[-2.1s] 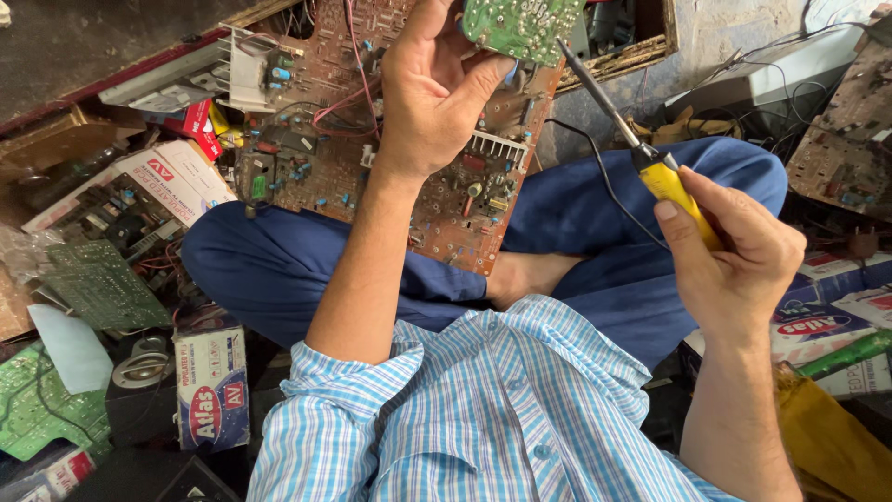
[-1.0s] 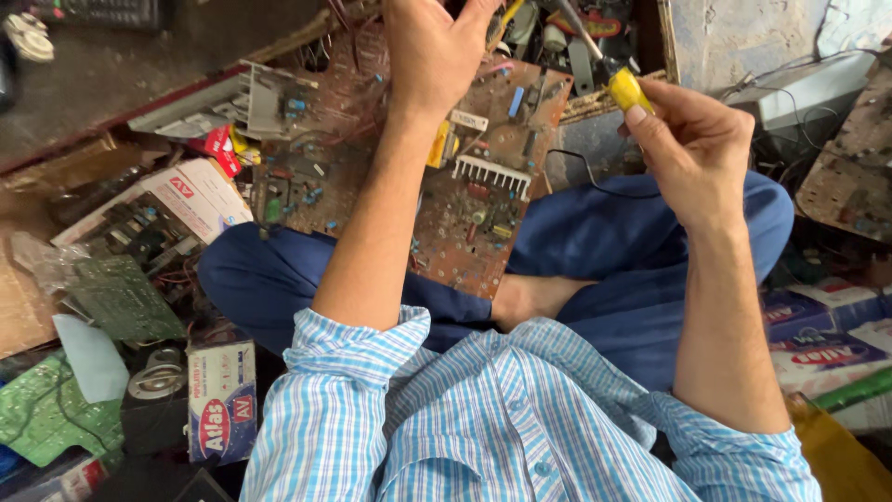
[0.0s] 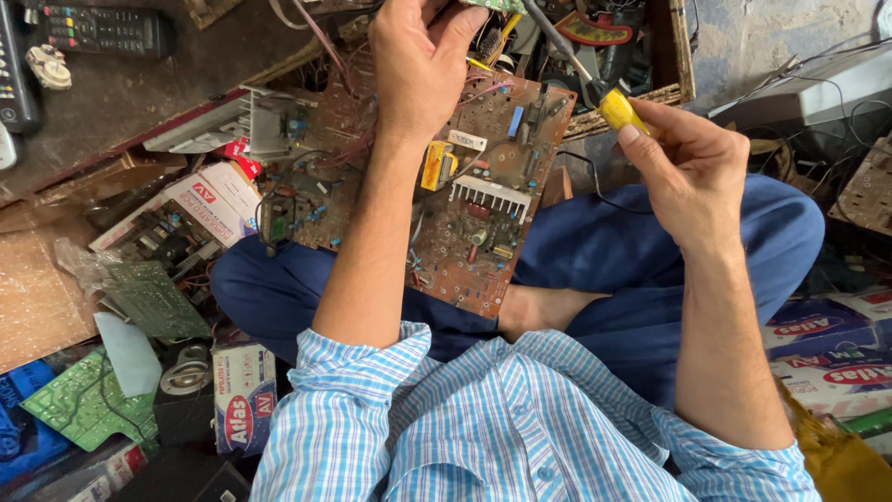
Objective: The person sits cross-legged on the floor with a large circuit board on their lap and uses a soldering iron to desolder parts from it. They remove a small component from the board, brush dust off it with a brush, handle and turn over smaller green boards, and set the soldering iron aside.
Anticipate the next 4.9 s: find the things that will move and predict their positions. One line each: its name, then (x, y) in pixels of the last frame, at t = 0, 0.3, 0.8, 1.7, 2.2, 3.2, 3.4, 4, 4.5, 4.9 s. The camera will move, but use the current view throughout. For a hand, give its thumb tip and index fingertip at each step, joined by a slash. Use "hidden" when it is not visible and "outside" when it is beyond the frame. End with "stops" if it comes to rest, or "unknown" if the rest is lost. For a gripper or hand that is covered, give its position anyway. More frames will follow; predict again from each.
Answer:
yellow-handled soldering iron: (610, 102) (607, 102) (615, 98) (672, 72) (620, 112) (603, 116) (600, 118) outside (755, 48) (635, 77)
small green circuit board: (493, 4) (503, 6) (504, 7) (511, 3) hidden hidden hidden outside (541, 41) (552, 95)
left hand: (481, 7)/outside (483, 9)/outside (479, 4)/outside outside/(469, 10) outside/(468, 11) outside/(474, 28) outside/(472, 26) outside/(469, 0) (508, 37)/(502, 25) (535, 124)/(525, 54)
right hand: (625, 129)/(631, 102) (624, 129)/(622, 107) (632, 124)/(635, 103) (683, 109)/(709, 72) (634, 142)/(644, 118) (615, 146)/(622, 122) (610, 150)/(624, 121) (744, 34)/(762, 7) (629, 125)/(686, 84) (534, 163)/(592, 73)

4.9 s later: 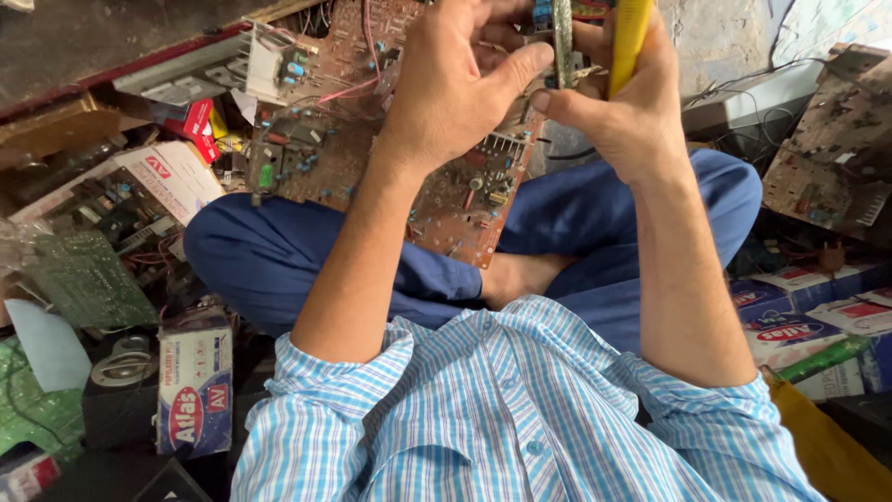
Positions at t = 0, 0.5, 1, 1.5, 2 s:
yellow-handled soldering iron: (631, 21) (646, 19) (648, 27) (649, 29) (647, 39)
small green circuit board: (560, 35) (567, 26) (559, 43) (543, 49) (544, 53)
left hand: (545, 61)/outside (555, 81)/(539, 10) (539, 72)/(540, 17) (501, 51)/(512, 6) (497, 39)/(513, 9)
right hand: (538, 103)/(593, 20) (536, 109)/(605, 68) (527, 106)/(607, 58) (519, 109)/(602, 57) (512, 110)/(598, 82)

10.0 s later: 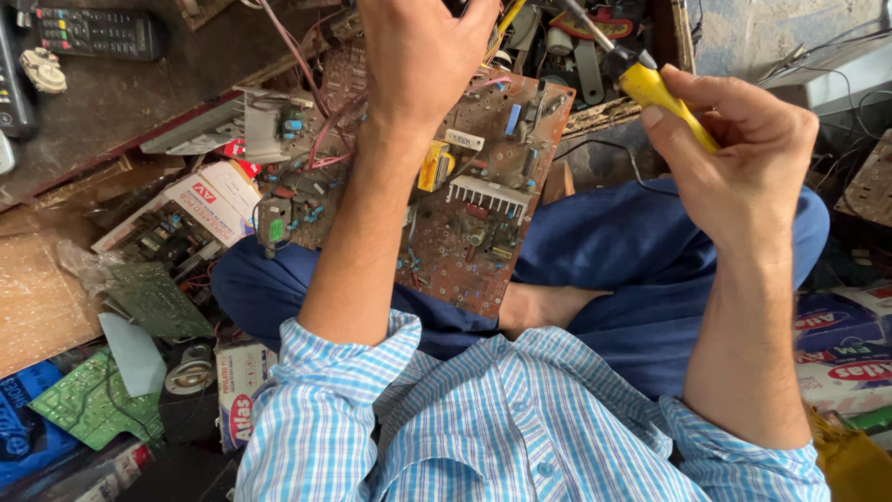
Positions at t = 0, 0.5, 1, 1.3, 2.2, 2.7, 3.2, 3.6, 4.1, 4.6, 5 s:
yellow-handled soldering iron: (634, 77) (623, 95) (591, 54) (631, 75) (634, 110) (636, 107) (641, 84) (655, 101) (694, 202) (627, 236) (617, 234)
small green circuit board: hidden (495, 8) (548, 75) (552, 103) (552, 153) (560, 147) (568, 133) (574, 112) (479, 116) (480, 108) (485, 106)
white plastic socket component: hidden hidden (519, 82) hidden hidden hidden (558, 110) (535, 101) hidden hidden hidden
right hand: (653, 112)/(668, 83) (646, 121)/(657, 88) (535, 135)/(584, 72) (562, 135)/(591, 113) (575, 189)/(600, 133) (585, 177)/(607, 151) (645, 126)/(602, 124) (569, 177)/(619, 130) (693, 235)/(717, 195) (650, 265)/(658, 246) (638, 261)/(644, 243)

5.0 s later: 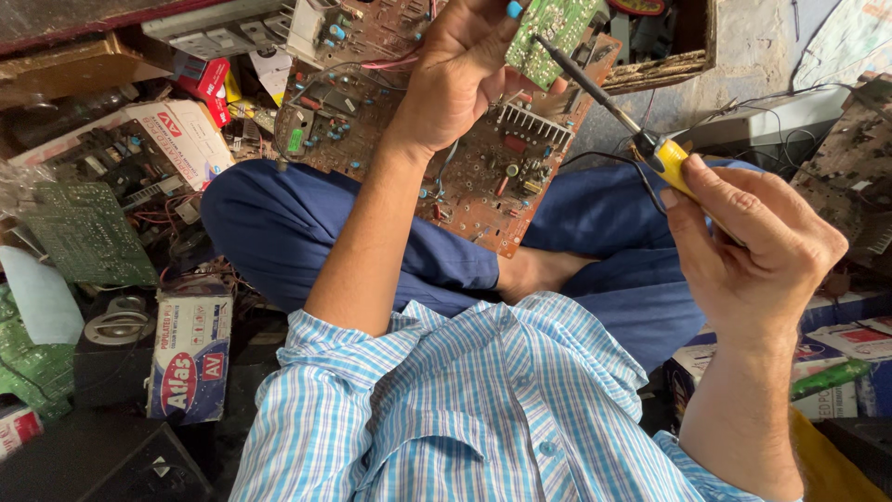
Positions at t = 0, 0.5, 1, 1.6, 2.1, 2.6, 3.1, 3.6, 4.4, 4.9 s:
yellow-handled soldering iron: (663, 155) (667, 155) (655, 161) (647, 169) (715, 173) (646, 163) (630, 158) stops
small green circuit board: (552, 35) (556, 33) (553, 36) (553, 49) (553, 59) (542, 64) stops
left hand: (509, 30)/outside (516, 31)/outside (500, 17)/outside (527, 45)/(530, 15) (549, 35)/(525, 42) (515, 23)/(489, 42) (509, 28)/(476, 48) (507, 32)/(480, 53) (508, 36)/(481, 58) (505, 39)/(479, 57)
right hand: (675, 185)/(693, 157) (678, 184)/(695, 160) (664, 191)/(683, 166) (661, 196)/(676, 169) (720, 207)/(741, 187) (655, 191)/(670, 165) (638, 186)/(653, 159) stops

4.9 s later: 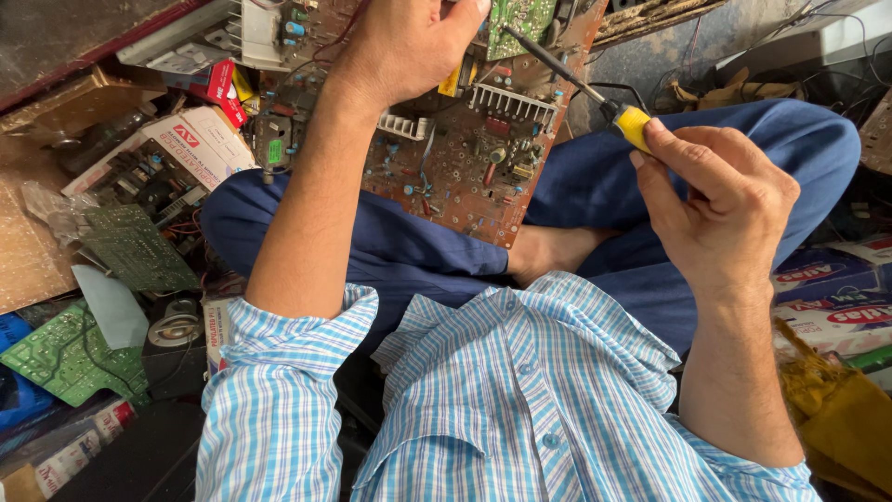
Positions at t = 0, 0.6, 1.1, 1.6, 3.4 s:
yellow-handled soldering iron: (627, 121) (745, 83) hidden hidden hidden
small green circuit board: (520, 24) (525, 6) (525, 6) (525, 6) hidden
large brown circuit board: (421, 109) (421, 109) (421, 109) (421, 109) (451, 134)
white plastic socket component: hidden outside outside (347, 74) hidden
left hand: outside/(453, 20) outside outside (303, 77)/(321, 60) (76, 170)/(85, 189)
right hand: (640, 152)/(651, 121) (700, 99)/(703, 83) outside outside (542, 112)/(532, 57)

